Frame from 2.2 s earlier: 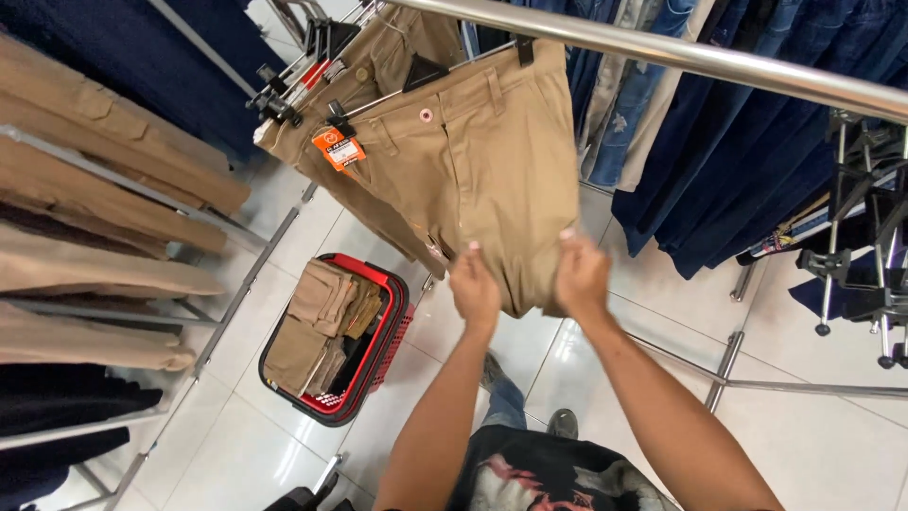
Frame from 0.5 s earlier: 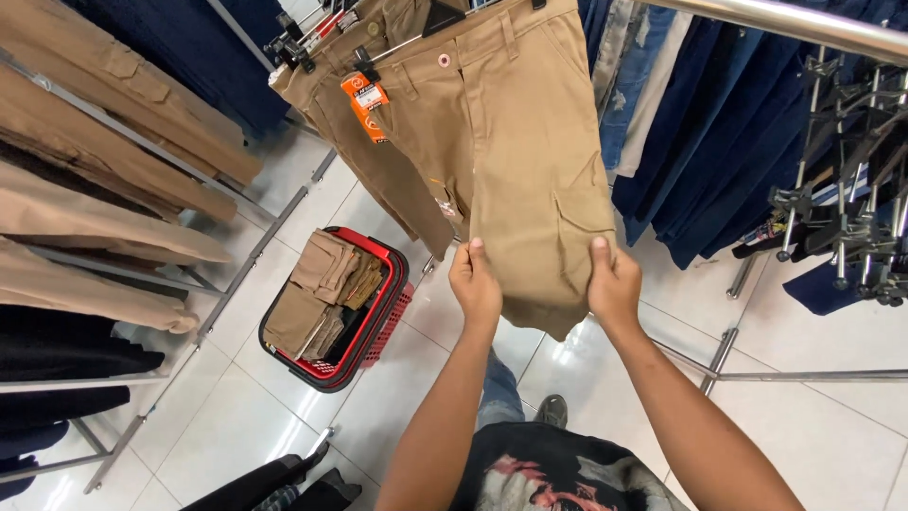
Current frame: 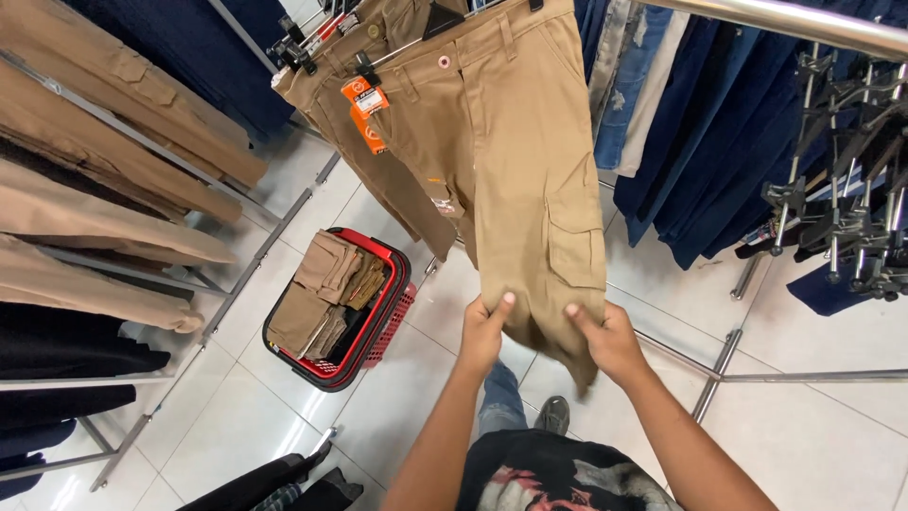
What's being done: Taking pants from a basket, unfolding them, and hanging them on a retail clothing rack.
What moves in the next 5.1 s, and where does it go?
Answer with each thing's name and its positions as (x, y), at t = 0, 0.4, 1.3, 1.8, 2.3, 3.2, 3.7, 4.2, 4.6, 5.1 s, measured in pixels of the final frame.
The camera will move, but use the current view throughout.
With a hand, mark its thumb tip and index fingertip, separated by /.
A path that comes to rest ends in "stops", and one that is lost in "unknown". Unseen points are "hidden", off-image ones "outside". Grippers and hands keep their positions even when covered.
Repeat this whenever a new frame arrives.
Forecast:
left hand: (509, 290)/(516, 290) (493, 280)/(508, 301) (507, 296)/(517, 288) (486, 286)/(499, 293) (485, 269)/(502, 278) (502, 295)/(512, 315) (490, 276)/(507, 285) (518, 310)/(527, 322) (507, 302)/(514, 317) (498, 298)/(507, 313)
right hand: (578, 308)/(576, 313) (587, 287)/(586, 324) (574, 335)/(575, 308) (599, 285)/(582, 306) (604, 269)/(579, 287) (591, 288)/(581, 314) (608, 273)/(576, 281) (587, 305)/(575, 308) (590, 301)/(578, 326) (579, 289)/(568, 317)

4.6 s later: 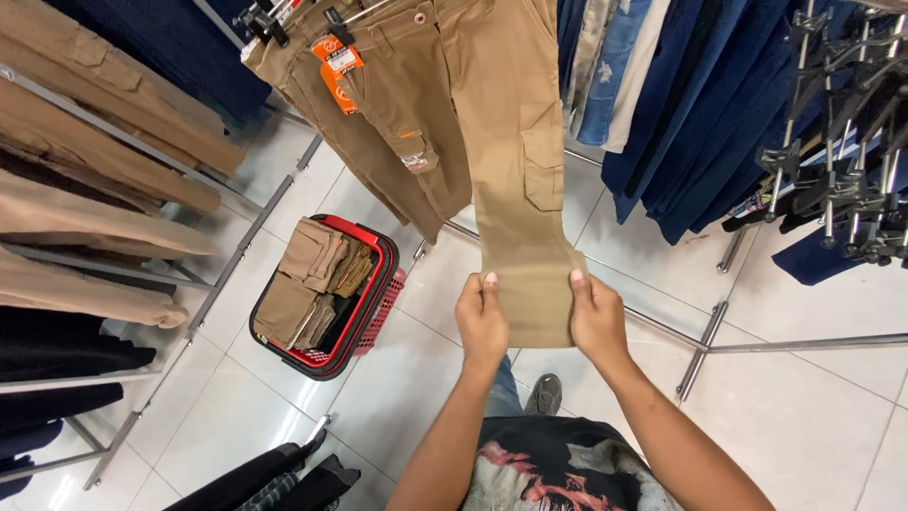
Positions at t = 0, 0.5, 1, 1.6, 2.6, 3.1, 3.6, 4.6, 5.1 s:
khaki cargo pants on clip hanger: (468, 121) (472, 123) (476, 112) (476, 112) (380, 78) (502, 171) stops
left hand: (494, 281)/(501, 296) (484, 277)/(495, 291) (488, 338)/(472, 323) (358, 149)/(323, 132) (290, 39)/(283, 67) (360, 250)/(330, 235) unknown
right hand: (578, 277)/(566, 302) (566, 265)/(556, 293) (588, 324)/(603, 309) (495, 160)/(506, 119) outside (433, 48)/outside (526, 380)/(521, 391) (421, 370)/(412, 375) (381, 297)/(384, 296)

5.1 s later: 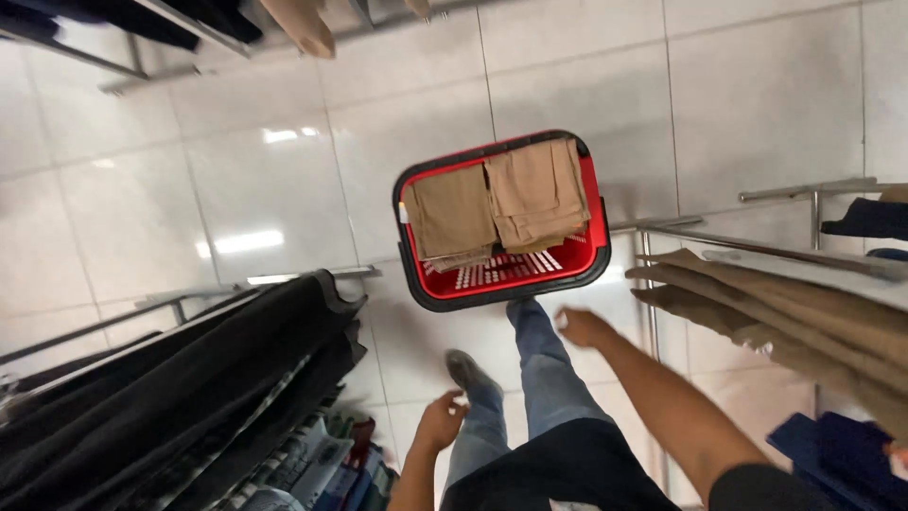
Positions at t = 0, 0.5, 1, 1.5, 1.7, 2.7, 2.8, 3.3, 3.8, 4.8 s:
light tan cargo pants: (538, 192) (538, 192) (537, 200) (542, 258) (514, 294) outside outside outside outside outside
left hand: (466, 403)/(464, 393) (506, 354)/(501, 347) (505, 360)/(500, 352) (508, 344)/(522, 343) (457, 312)/(522, 318) (326, 502)/(329, 478) outside outside outside outside
right hand: (558, 328)/(557, 320) (534, 166)/(529, 141) (539, 189)/(531, 173) (563, 284)/(563, 265) (577, 342)/(556, 319) outside outside/(650, 472) outside outside outside

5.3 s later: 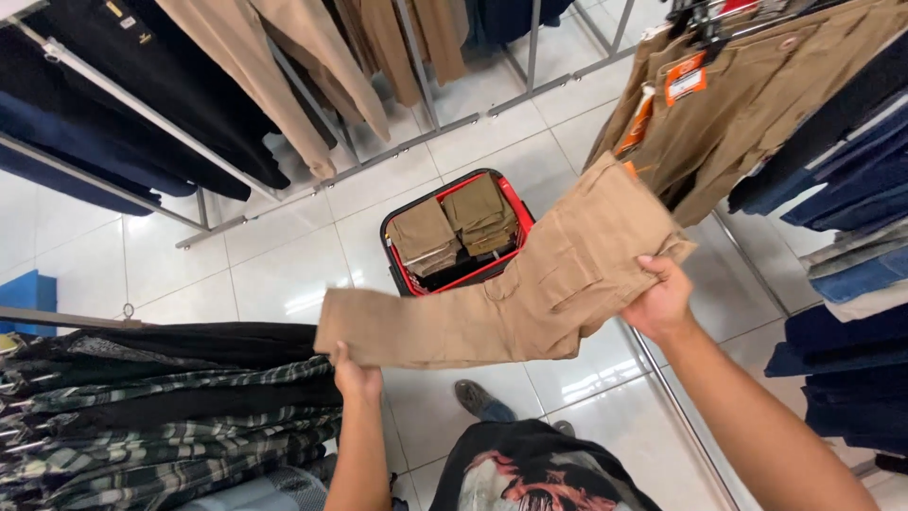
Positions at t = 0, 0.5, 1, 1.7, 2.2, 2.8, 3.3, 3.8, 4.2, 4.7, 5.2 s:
light tan cargo pants: (518, 298) (539, 333) (566, 401) (590, 380) (612, 383) (592, 363) (537, 386) (519, 401) (544, 409) (530, 412) (513, 402)
left hand: (339, 340)/(340, 338) (489, 364)/(456, 320) (541, 397)/(526, 372) (627, 447)/(633, 401) (634, 454)/(589, 390) (511, 378)/(486, 364) (452, 386)/(416, 372) (460, 425)/(438, 406) (464, 434)/(460, 421) (479, 445)/(475, 435) (422, 428)/(423, 431)
right hand: (645, 253)/(621, 223) (564, 339)/(541, 324) (578, 383)/(586, 322) (691, 383)/(626, 361) (692, 364)/(633, 372) (715, 343)/(620, 323) (650, 318)/(649, 328) (579, 366)/(590, 374) (573, 376)/(611, 380) (608, 361)/(625, 355) (590, 357)/(615, 358)

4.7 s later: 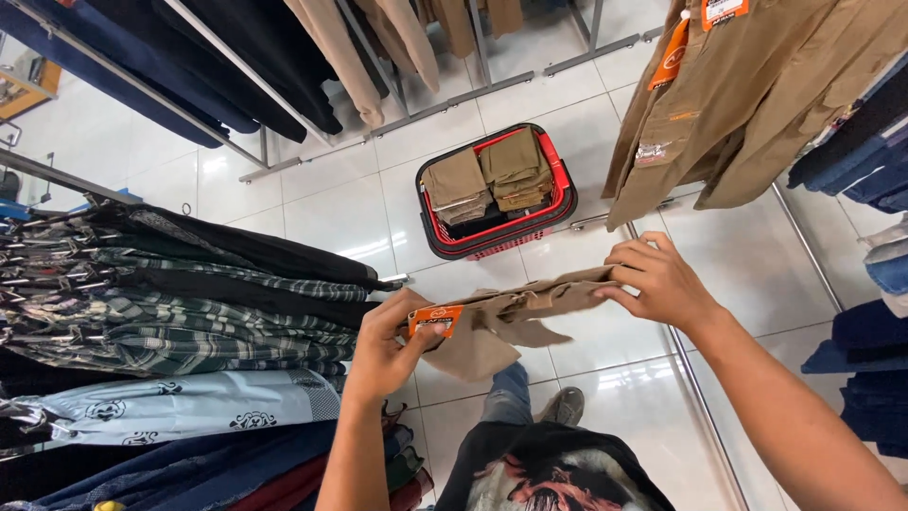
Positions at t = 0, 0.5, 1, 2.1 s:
light tan cargo pants: (504, 312) (493, 307) (489, 245) (476, 167)
left hand: (443, 320)/(443, 314) (404, 315)/(404, 315) (418, 263)/(417, 266) (444, 190)/(423, 173)
right hand: (596, 286)/(614, 282) (578, 280)/(604, 285) (549, 215)/(568, 220) (501, 186)/(507, 173)

